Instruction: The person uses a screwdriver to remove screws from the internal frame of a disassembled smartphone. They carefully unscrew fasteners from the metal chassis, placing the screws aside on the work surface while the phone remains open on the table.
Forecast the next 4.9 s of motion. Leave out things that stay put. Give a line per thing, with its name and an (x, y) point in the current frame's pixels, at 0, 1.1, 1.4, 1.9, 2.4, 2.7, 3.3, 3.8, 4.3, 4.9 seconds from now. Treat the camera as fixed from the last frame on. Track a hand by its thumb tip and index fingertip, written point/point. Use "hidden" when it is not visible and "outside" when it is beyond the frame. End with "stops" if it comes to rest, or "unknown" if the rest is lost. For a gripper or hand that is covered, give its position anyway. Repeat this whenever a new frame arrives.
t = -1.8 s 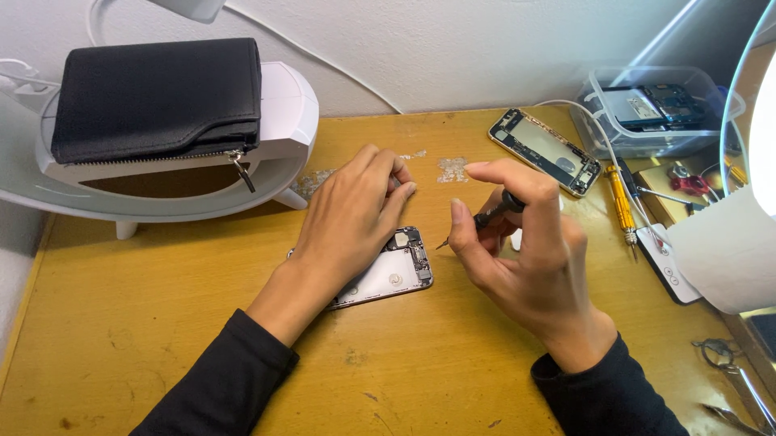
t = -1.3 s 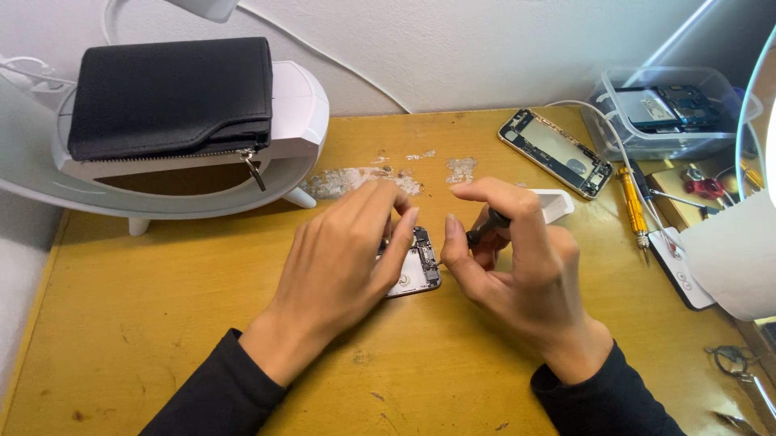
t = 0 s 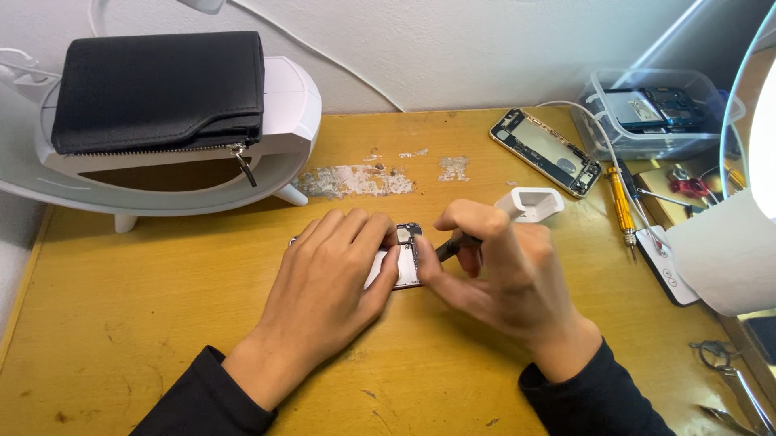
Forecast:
black precision screwdriver: (450, 248) (450, 246) (450, 246) (453, 244) (468, 234) (472, 228) (473, 230) (467, 233) (478, 228) (463, 237)
left hand: (396, 250)/(382, 252) (396, 251)/(382, 251) (397, 249)/(383, 249) (394, 251)/(384, 249) (400, 249)/(383, 251) (421, 267)/(400, 251) (410, 255)/(389, 261) (412, 258)/(390, 260) (419, 276)/(400, 261) (404, 250)/(391, 248)
right hand: (421, 241)/(450, 222) (426, 232)/(443, 219) (421, 237)/(443, 215) (438, 245)/(444, 215) (436, 227)/(468, 200) (433, 221)/(483, 190) (448, 216)/(473, 197) (440, 218)/(467, 200) (442, 217)/(490, 190) (433, 223)/(466, 202)

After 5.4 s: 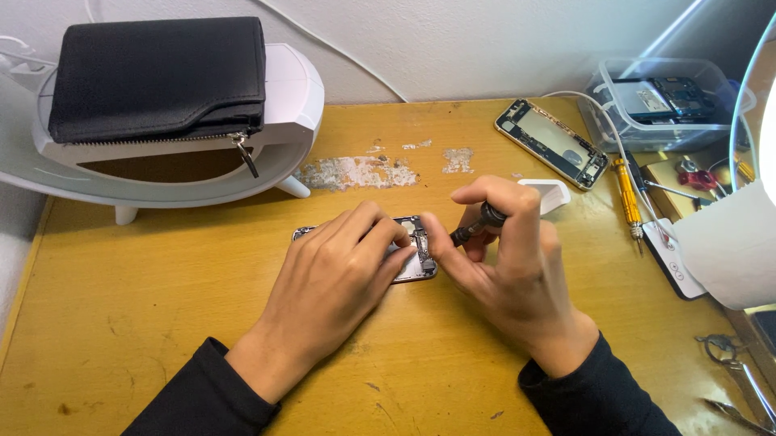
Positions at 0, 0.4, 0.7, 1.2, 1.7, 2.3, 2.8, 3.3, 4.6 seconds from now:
right hand: (431, 225)/(471, 198) (437, 235)/(454, 202) (442, 240)/(455, 203) (428, 228)/(452, 209) (425, 232)/(454, 211) (437, 240)/(455, 209) (424, 228)/(458, 205) (437, 233)/(459, 205) (437, 219)/(490, 191)

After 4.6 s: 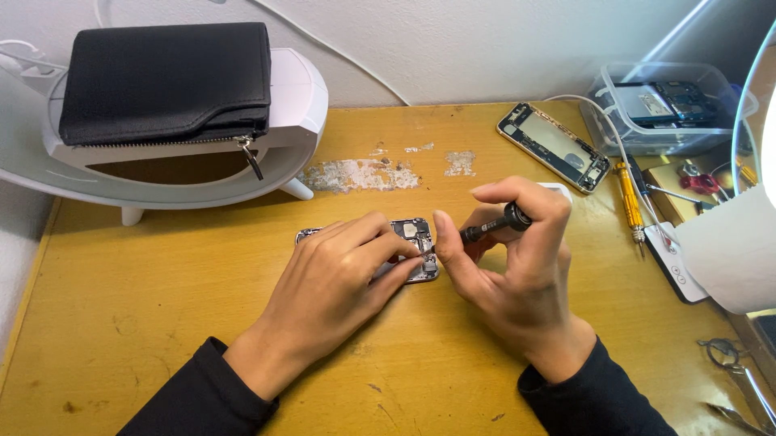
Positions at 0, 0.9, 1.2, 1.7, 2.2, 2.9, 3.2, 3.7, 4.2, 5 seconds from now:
black precision screwdriver: (478, 231) (474, 239) (473, 239) (465, 242) (463, 242) (457, 254) (457, 254) (454, 257) (459, 256) (459, 252)
open silver smartphone chassis with circuit board: (386, 260) (393, 259) (376, 256) (368, 258) stops
left hand: (416, 262)/(401, 259) (409, 245)/(400, 245) (401, 250)/(405, 242) (385, 213)/(378, 199) (371, 205)/(369, 191) (393, 218)/(385, 221) (396, 219)/(387, 227) stops
right hand: (440, 222)/(493, 194) (450, 221)/(475, 205) (449, 221)/(476, 206) (429, 227)/(467, 212) (437, 228)/(466, 213) (429, 239)/(458, 226) (428, 239)/(455, 226) (442, 263)/(453, 236) (428, 238)/(457, 230) (447, 257)/(453, 230)

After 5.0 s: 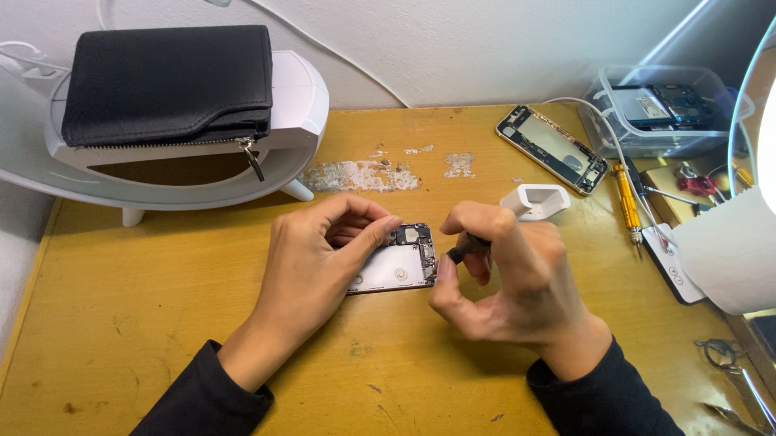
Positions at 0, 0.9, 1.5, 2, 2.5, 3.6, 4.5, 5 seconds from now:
black precision screwdriver: (458, 253) (484, 219) (470, 231) (487, 220) (488, 223) (541, 187) (578, 167) (625, 164)
open silver smartphone chassis with circuit board: (371, 264) (373, 264) (373, 264) (395, 268) (396, 268) (375, 263) stops
left hand: (395, 223)/(390, 227) (400, 226)/(393, 231) (400, 231)/(399, 233) (410, 253)/(406, 246) (411, 252)/(404, 247) (439, 199)/(430, 199) (437, 200)/(417, 200) (420, 155)/(405, 189)
right hand: (446, 258)/(453, 231) (448, 212)/(497, 183) (428, 235)/(470, 202) (451, 216)/(514, 190) (450, 218)/(512, 195) (510, 168)/(579, 160) (551, 141)/(629, 125) (668, 135)/(662, 117)

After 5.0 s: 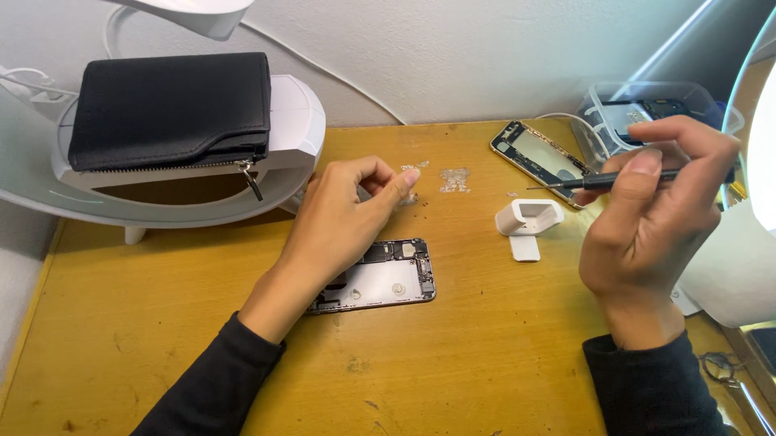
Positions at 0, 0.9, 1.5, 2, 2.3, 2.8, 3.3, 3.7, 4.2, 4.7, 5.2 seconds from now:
black precision screwdriver: (612, 180) (586, 202) (598, 233) (613, 218) (595, 225) (497, 250) (483, 272) (473, 246) (499, 287) (495, 279) (528, 248)
open silver smartphone chassis with circuit board: (367, 276) (367, 276) (367, 276) (364, 276) (362, 285) (364, 291) (381, 291) (364, 270) (383, 270) (386, 274) (383, 278)
small white phone stand: (527, 223) (527, 223) (527, 223) (526, 223) (513, 223) (418, 242) (388, 267) (381, 242) (385, 243) (367, 249) (367, 249)
left hand: (415, 173)/(401, 205) (442, 239)/(428, 213) (435, 245)/(411, 217) (349, 318)/(326, 233) (344, 329)/(328, 252) (349, 326)/(316, 302) (358, 310)/(322, 314) (343, 288)/(315, 303) (354, 286)/(341, 291) (360, 290)/(338, 288) (357, 293)/(382, 242)
right hand: (652, 154)/(646, 136) (634, 166)/(609, 149) (646, 166)/(602, 161) (536, 232)/(533, 185) (523, 233)/(523, 201) (435, 262)/(433, 224) (436, 284)/(397, 269) (481, 204)/(443, 177) (464, 232)/(409, 243) (469, 218)/(414, 231) (502, 227)/(520, 195)

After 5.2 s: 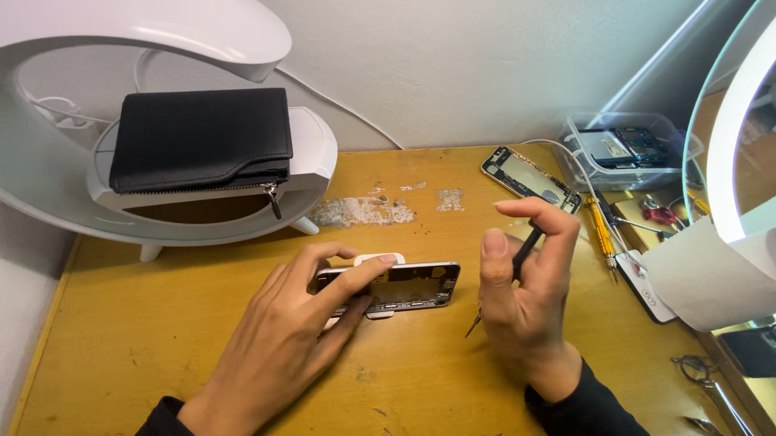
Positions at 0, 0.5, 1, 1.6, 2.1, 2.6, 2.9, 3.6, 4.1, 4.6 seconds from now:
black precision screwdriver: (519, 259) (494, 254) (498, 252) (490, 248) (462, 242) (453, 242) (451, 242) (456, 245) (465, 242) (464, 243)
right hand: (495, 241)/(510, 213) (478, 248)/(480, 232) (477, 238)/(478, 222) (465, 231)/(465, 216) (447, 247)/(421, 207) (427, 242)/(410, 227) (438, 259)/(422, 239) (440, 251)/(411, 236) (450, 250)/(430, 229) (448, 247)/(444, 189)

